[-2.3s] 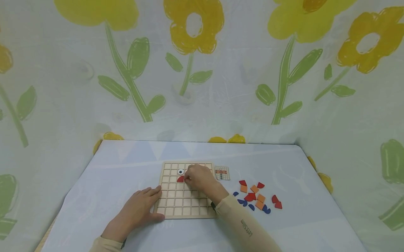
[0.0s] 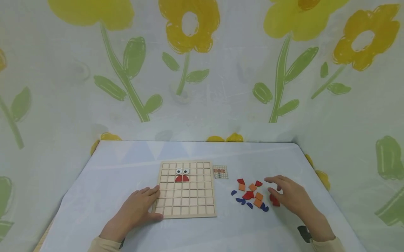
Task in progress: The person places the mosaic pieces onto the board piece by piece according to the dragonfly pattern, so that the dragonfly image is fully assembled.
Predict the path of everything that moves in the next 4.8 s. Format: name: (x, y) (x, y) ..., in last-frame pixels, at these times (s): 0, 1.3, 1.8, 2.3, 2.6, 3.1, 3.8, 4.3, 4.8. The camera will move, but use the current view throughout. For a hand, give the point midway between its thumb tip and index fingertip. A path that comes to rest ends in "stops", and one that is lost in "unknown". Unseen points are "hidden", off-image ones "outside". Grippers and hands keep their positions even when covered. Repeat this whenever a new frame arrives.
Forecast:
red quarter-circle tile: (272, 198) (270, 195) (266, 190) (248, 184) (236, 181) (215, 178) (184, 178) (178, 182) (178, 184)
right hand: (265, 187) (270, 200) (265, 193) (246, 188) (235, 185) (213, 180) (183, 180) (175, 186) (175, 187)

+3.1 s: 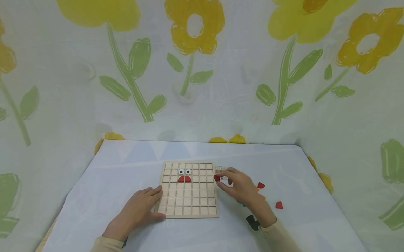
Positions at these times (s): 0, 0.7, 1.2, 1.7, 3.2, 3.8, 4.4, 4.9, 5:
red quarter-circle tile: (217, 178) (186, 178) (180, 182) stops
right hand: (215, 181) (186, 180) (178, 186) (177, 187) (179, 186) (197, 183) (229, 195) (248, 201) (249, 201)

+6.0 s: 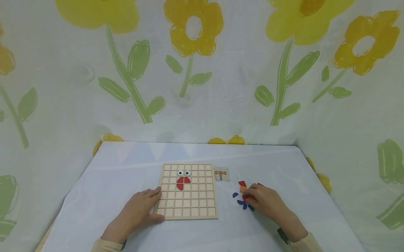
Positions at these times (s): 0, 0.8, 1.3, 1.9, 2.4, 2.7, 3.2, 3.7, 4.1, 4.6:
red quarter-circle tile: (246, 198) (244, 198) (244, 197) (242, 194) (224, 184) (213, 182) (198, 181) (189, 182) (188, 183) (187, 185)
right hand: (243, 200) (241, 201) (241, 202) (239, 198) (222, 188) (211, 184) (195, 184) (186, 185) (184, 187) (183, 188)

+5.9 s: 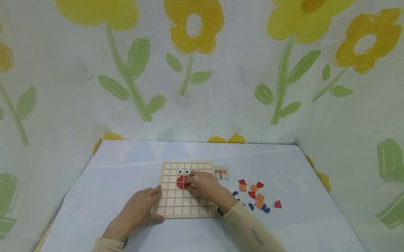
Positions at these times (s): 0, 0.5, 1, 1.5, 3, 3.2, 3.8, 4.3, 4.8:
orange square tile: (254, 188) (254, 188) hidden hidden (254, 188) (254, 188) (254, 188) (246, 181) (230, 177)
right hand: (184, 187) (193, 175) (222, 176) (245, 182) (255, 192) (253, 192) (252, 193) (245, 185) (229, 180)

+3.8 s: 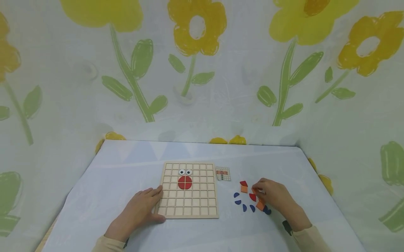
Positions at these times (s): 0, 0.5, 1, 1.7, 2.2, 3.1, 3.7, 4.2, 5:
orange square tile: (255, 190) (248, 183) (232, 178) (206, 176) (197, 176) stops
right hand: (254, 195) (246, 186) (231, 181) (205, 178) (195, 179) (193, 181) (193, 181) (196, 177) (242, 180)

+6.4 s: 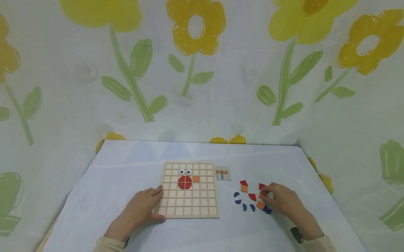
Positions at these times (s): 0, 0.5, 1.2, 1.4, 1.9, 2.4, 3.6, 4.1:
orange square tile: (263, 197) (263, 197) (263, 197) (262, 196) (263, 197) (263, 197) (237, 180) (215, 178)
right hand: (262, 198) (262, 199) (261, 200) (262, 200) (262, 200) (262, 201) (236, 183) (214, 180)

